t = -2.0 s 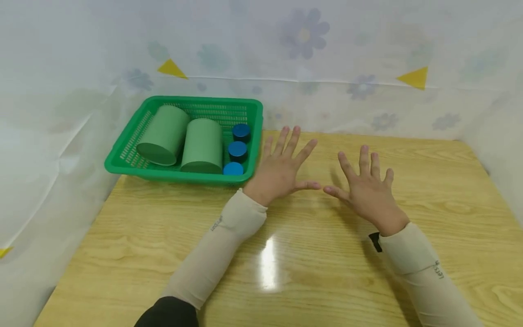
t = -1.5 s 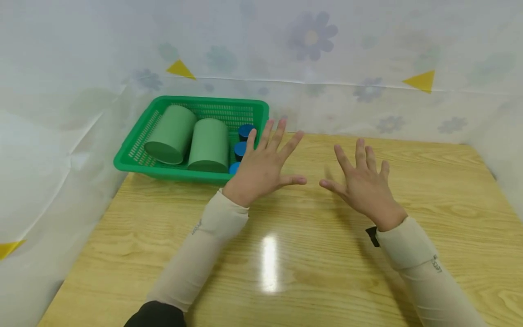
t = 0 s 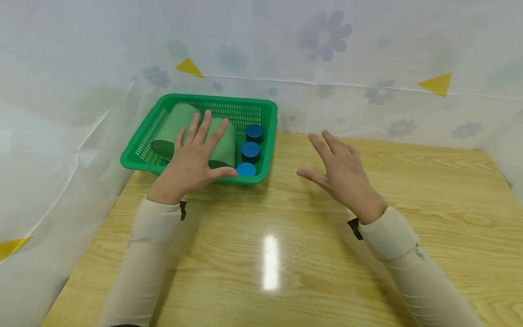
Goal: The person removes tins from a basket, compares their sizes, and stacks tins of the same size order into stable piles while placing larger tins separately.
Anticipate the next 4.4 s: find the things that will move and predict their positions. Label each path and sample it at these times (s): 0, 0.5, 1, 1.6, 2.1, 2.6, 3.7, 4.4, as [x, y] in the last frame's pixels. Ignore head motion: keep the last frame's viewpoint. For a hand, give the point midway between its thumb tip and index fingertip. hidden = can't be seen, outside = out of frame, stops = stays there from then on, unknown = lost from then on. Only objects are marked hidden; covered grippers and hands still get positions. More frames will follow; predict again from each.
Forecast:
small blue tin: [246, 171] [246, 171] [246, 171] [246, 171] [246, 171] [238, 171] [240, 145] [258, 131]
left hand: [232, 146] [196, 140] [161, 135] [152, 139] [150, 140] unknown
right hand: [307, 154] [295, 150] [279, 144] [251, 143] [238, 157] [241, 172] [236, 145] [257, 127]

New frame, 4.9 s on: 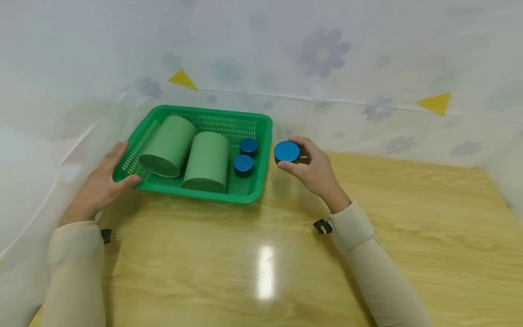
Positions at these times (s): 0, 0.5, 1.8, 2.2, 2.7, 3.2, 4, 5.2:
small blue tin: [287, 153] [326, 141] [338, 158] [337, 160] [337, 160] stops
right hand: [286, 151] [325, 139] [339, 155] [337, 157] [338, 159] [337, 160] [339, 143] [262, 142]

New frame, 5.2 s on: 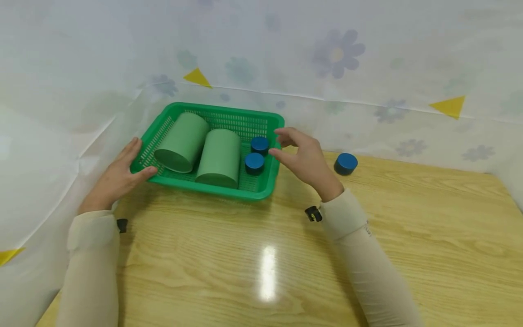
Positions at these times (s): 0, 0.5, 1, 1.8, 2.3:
small blue tin: [254, 163] [254, 163] [250, 164] [247, 148] [257, 145]
right hand: [274, 141] [249, 147] [252, 166] [247, 147] [255, 140]

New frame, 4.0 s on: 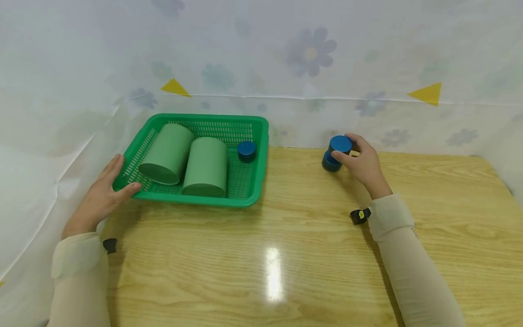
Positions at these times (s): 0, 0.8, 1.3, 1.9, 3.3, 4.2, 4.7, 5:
right hand: [342, 142] [339, 147] [339, 146] [339, 146] [339, 127] [287, 124] [256, 124] [241, 125]

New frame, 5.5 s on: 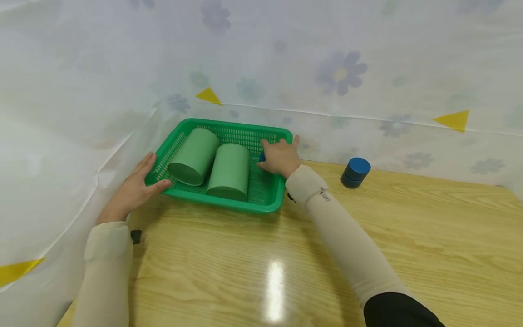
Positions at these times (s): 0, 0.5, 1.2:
small blue tin: [263, 158] [263, 164] [264, 147]

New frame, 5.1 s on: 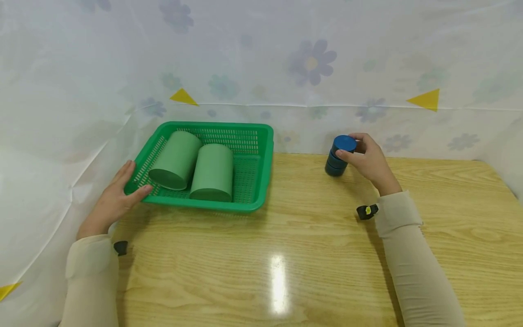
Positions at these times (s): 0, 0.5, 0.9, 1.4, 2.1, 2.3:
right hand: [346, 143] [344, 147] [342, 150] [342, 151] [355, 134] [359, 123]

